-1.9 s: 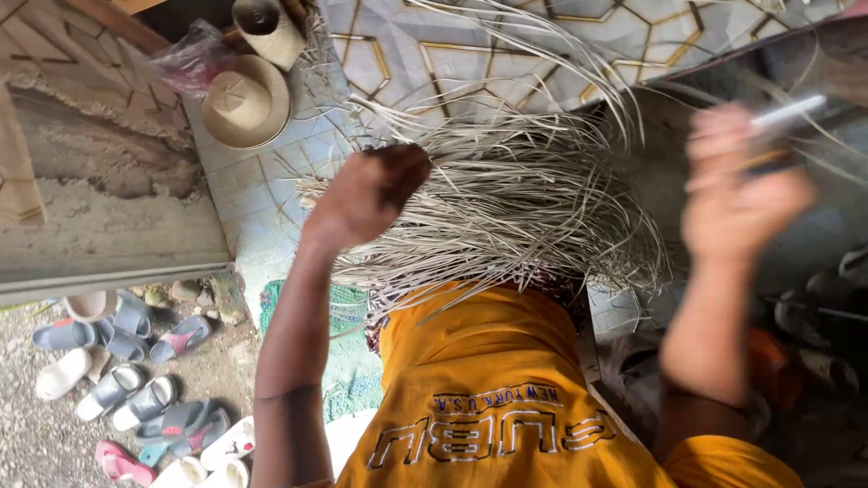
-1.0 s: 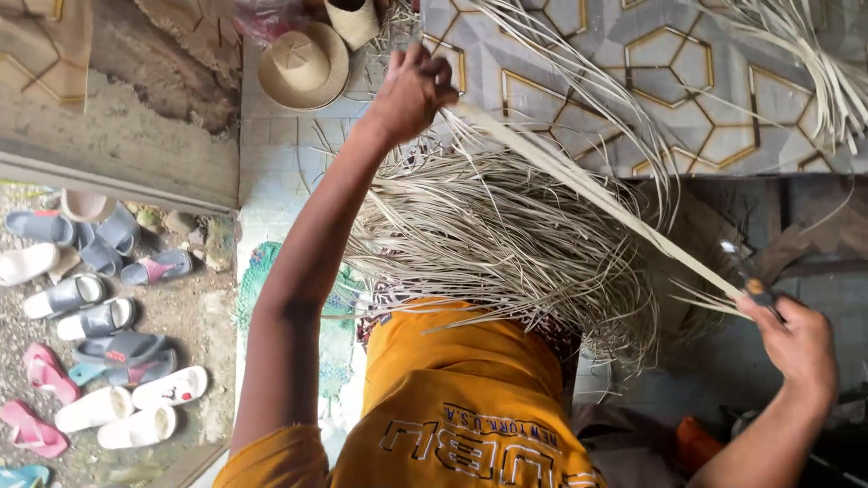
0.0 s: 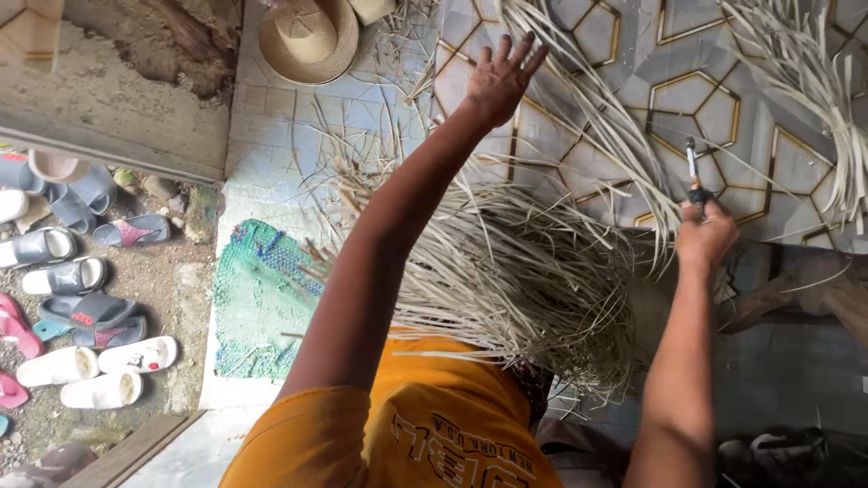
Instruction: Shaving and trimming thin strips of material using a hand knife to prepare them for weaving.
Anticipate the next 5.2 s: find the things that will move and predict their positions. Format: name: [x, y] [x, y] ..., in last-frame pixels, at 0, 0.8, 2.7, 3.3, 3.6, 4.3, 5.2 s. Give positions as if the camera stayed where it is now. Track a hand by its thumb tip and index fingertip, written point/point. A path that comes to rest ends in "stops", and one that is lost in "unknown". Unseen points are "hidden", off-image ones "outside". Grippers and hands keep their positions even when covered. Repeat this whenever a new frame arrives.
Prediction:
knife with silver handle and black wrap: [696, 187] [612, 122] [659, 242] [721, 276] [731, 292] [556, 209] [616, 210]
small bunch of pale leaf strips: [597, 108] [578, 97] [473, 168] hidden hidden hidden hidden
long thin dried leaf strip: hidden hidden hidden hidden [567, 267] [531, 229] [560, 248]
left hand: [504, 88]/[543, 43] [557, 77]/[556, 64] unknown
right hand: [692, 209]/[694, 201] [584, 131]/[571, 135] [641, 232]/[623, 239] [707, 266]/[674, 252] [705, 275]/[661, 258] [524, 205]/[543, 221] [579, 203]/[573, 230]

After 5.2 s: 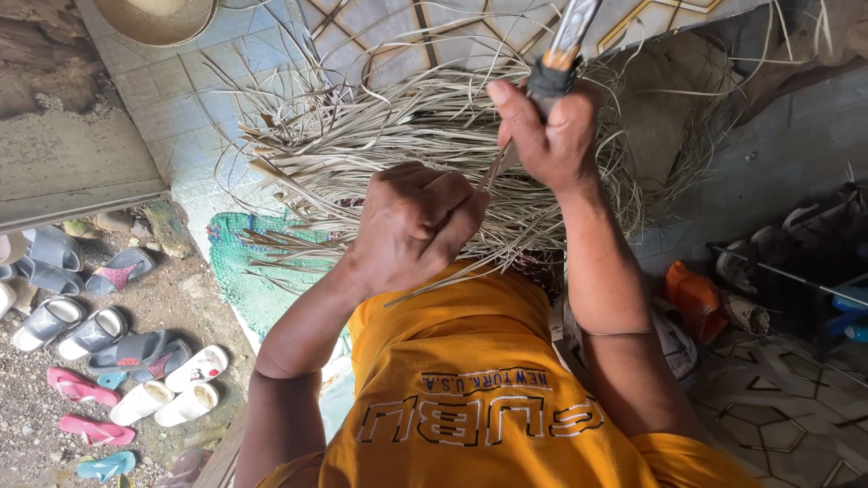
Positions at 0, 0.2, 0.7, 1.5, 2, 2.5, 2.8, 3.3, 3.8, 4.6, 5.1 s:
knife with silver handle and black wrap: [552, 79] [589, 44] [723, 38] [436, 129] [633, 49] [804, 58] [675, 82] [587, 85] [533, 63] [589, 51] [754, 66]
long thin dried leaf strip: [496, 165] [501, 167] [467, 165] [417, 190] [426, 198] [504, 109] [495, 128] [473, 107] [470, 117] [450, 99] [495, 144]
left hand: [479, 204]/[461, 217] [458, 228]/[447, 245] [247, 259]/[250, 278] [422, 203]/[401, 231] [228, 328]/[222, 324] [294, 211]/[298, 213] [439, 169]/[434, 175] [459, 127]/[451, 120] [469, 147]/[455, 130] [396, 182]/[372, 211] [292, 180]/[292, 185]
right hand: [503, 90]/[511, 126] [542, 55]/[546, 96] [683, 36]/[695, 53] [393, 158]/[423, 181] [604, 55]/[594, 78] [787, 30]/[798, 15] [628, 90]/[575, 105] [544, 98]/[500, 120] [493, 82]/[496, 140] [554, 67]/[554, 97] [721, 71]/[717, 99]

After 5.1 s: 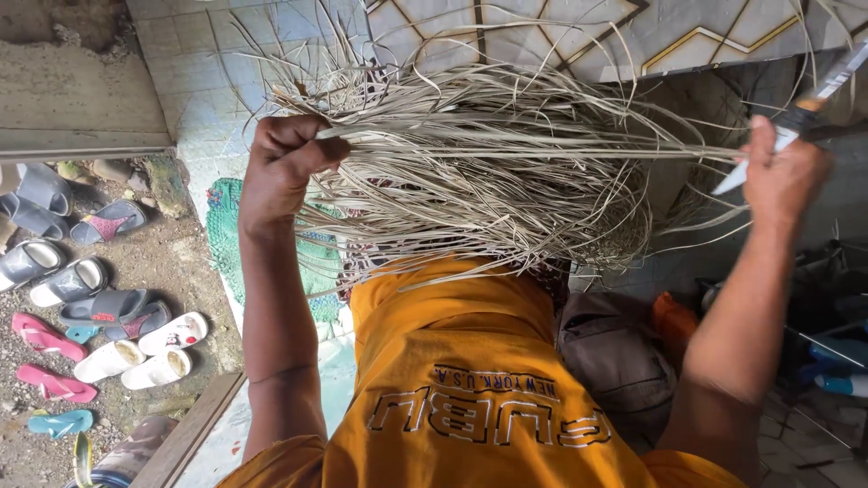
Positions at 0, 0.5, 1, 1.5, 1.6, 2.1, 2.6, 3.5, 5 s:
knife with silver handle and black wrap: [796, 119] [639, 145] [578, 127] [771, 122] [754, 121] [640, 127] [647, 97] [581, 108] [803, 191]
long thin dried leaf strip: [542, 152] [552, 138] [535, 165] [559, 164] [549, 153] [584, 166] [516, 173] [539, 177] [603, 215]
left hand: [347, 152]/[347, 157] [536, 166]/[527, 177] [531, 184]/[516, 189] [395, 166]/[392, 182] [393, 150]/[377, 148] [571, 193]/[568, 198] [435, 212]/[426, 227] [525, 185]/[512, 196] [367, 185]/[369, 189]
right hand: [764, 119]/[754, 146] [610, 148]/[587, 173] [543, 126]/[548, 163] [740, 116]/[724, 146] [730, 118]/[721, 155] [602, 121]/[603, 146] [620, 96]/[607, 110] [555, 111]/[549, 132] [830, 154]/[796, 135]

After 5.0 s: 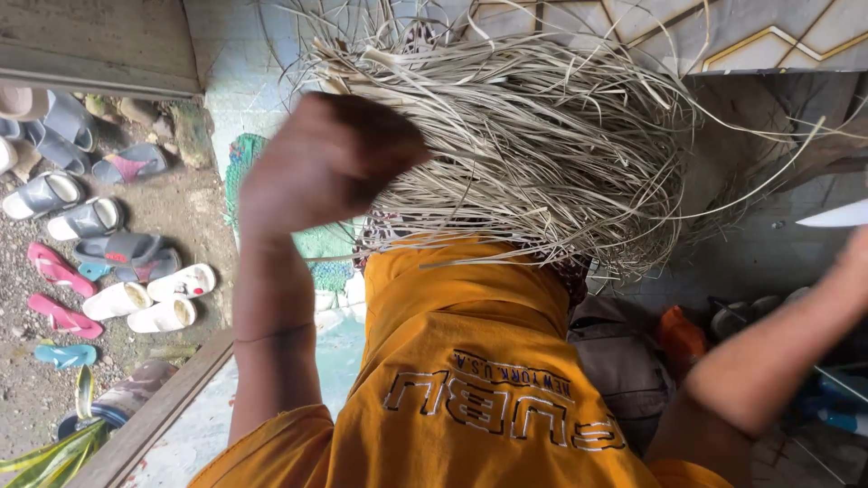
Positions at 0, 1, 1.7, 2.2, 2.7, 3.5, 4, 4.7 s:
knife with silver handle and black wrap: [841, 216] [730, 54] [672, 85] [808, 170] [783, 226] [823, 186] [810, 236] [708, 211]
long thin dried leaf strip: [637, 214] [607, 79] [603, 61] [678, 141] [572, 13] [580, 215] [567, 144] [552, 66]
left hand: [404, 150]/[407, 155] [538, 123]/[532, 134] [539, 43]/[547, 28] outside/[175, 6] [611, 190]/[630, 138] [353, 265]/[310, 280] unknown
right hand: outside/[842, 157] [684, 66]/[639, 84] [635, 102]/[635, 118] [780, 162]/[776, 182] [867, 211]/[842, 129] [851, 148]/[819, 155] outside/[849, 223] [746, 172]/[717, 184]

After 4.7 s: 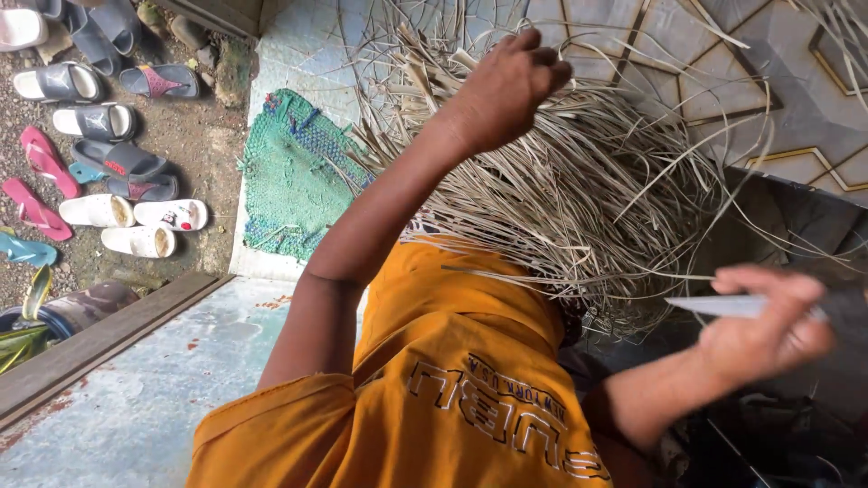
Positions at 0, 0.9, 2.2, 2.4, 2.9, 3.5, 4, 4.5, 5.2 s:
knife with silver handle and black wrap: [759, 308] [637, 109] [635, 132] [638, 135] [763, 168] [764, 175] [697, 208] [699, 220] [729, 227]
long thin dried leaf strip: [651, 136] [579, 90] [598, 144] [600, 161] [653, 175] [677, 204] [693, 208] [678, 210] [682, 214]
left hand: [536, 88]/[558, 89] [529, 110]/[523, 119] [588, 160]/[574, 162] [592, 176]/[579, 178] [570, 179]/[568, 188] [634, 203]/[630, 201] [651, 195]/[654, 196] [645, 228]/[637, 218] [621, 237]/[617, 233]
right hand: [807, 283]/[774, 286] [608, 112]/[590, 127] [600, 123]/[601, 140] [602, 120]/[609, 147] [744, 155]/[723, 169] [734, 170]/[707, 197] [648, 200]/[650, 201] [645, 212]/[644, 218] [681, 214]/[675, 218]

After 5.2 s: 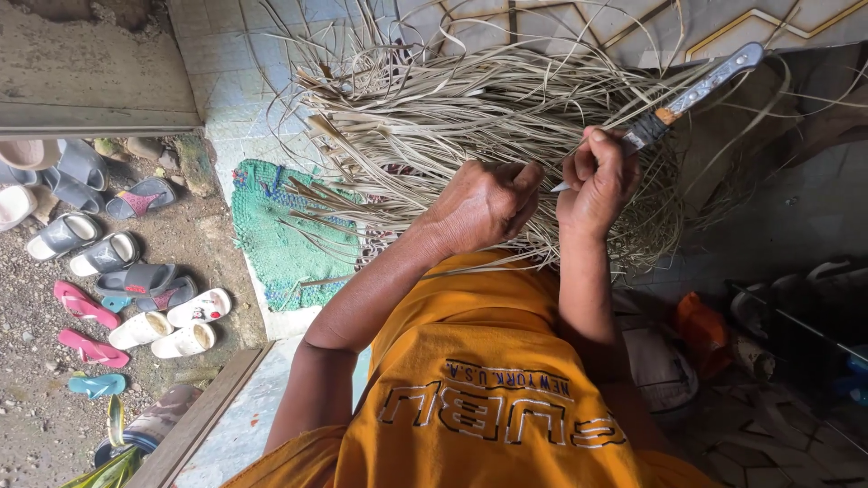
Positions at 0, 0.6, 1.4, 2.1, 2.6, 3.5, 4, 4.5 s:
knife with silver handle and black wrap: [651, 127] [814, 185] [599, 89] [806, 101] [796, 96] [775, 111] [672, 148] [667, 161]
long thin dried leaf strip: [590, 138] [632, 154] [557, 142] [613, 145] [674, 151] [628, 149] [608, 150] [604, 157]
left hand: [531, 191]/[525, 188] [450, 167]/[452, 179] [539, 167]/[535, 170] [464, 155]/[458, 171] [610, 174]/[602, 140] [530, 150]/[533, 156] [585, 164]/[601, 157] [594, 194]/[594, 170]
right hand: [598, 133]/[594, 140] [808, 157]/[796, 160] [567, 91]/[558, 112] [781, 92]/[750, 128] [764, 91]/[734, 145] [731, 104]/[709, 150] [620, 150]/[616, 140] [609, 160]/[596, 158]

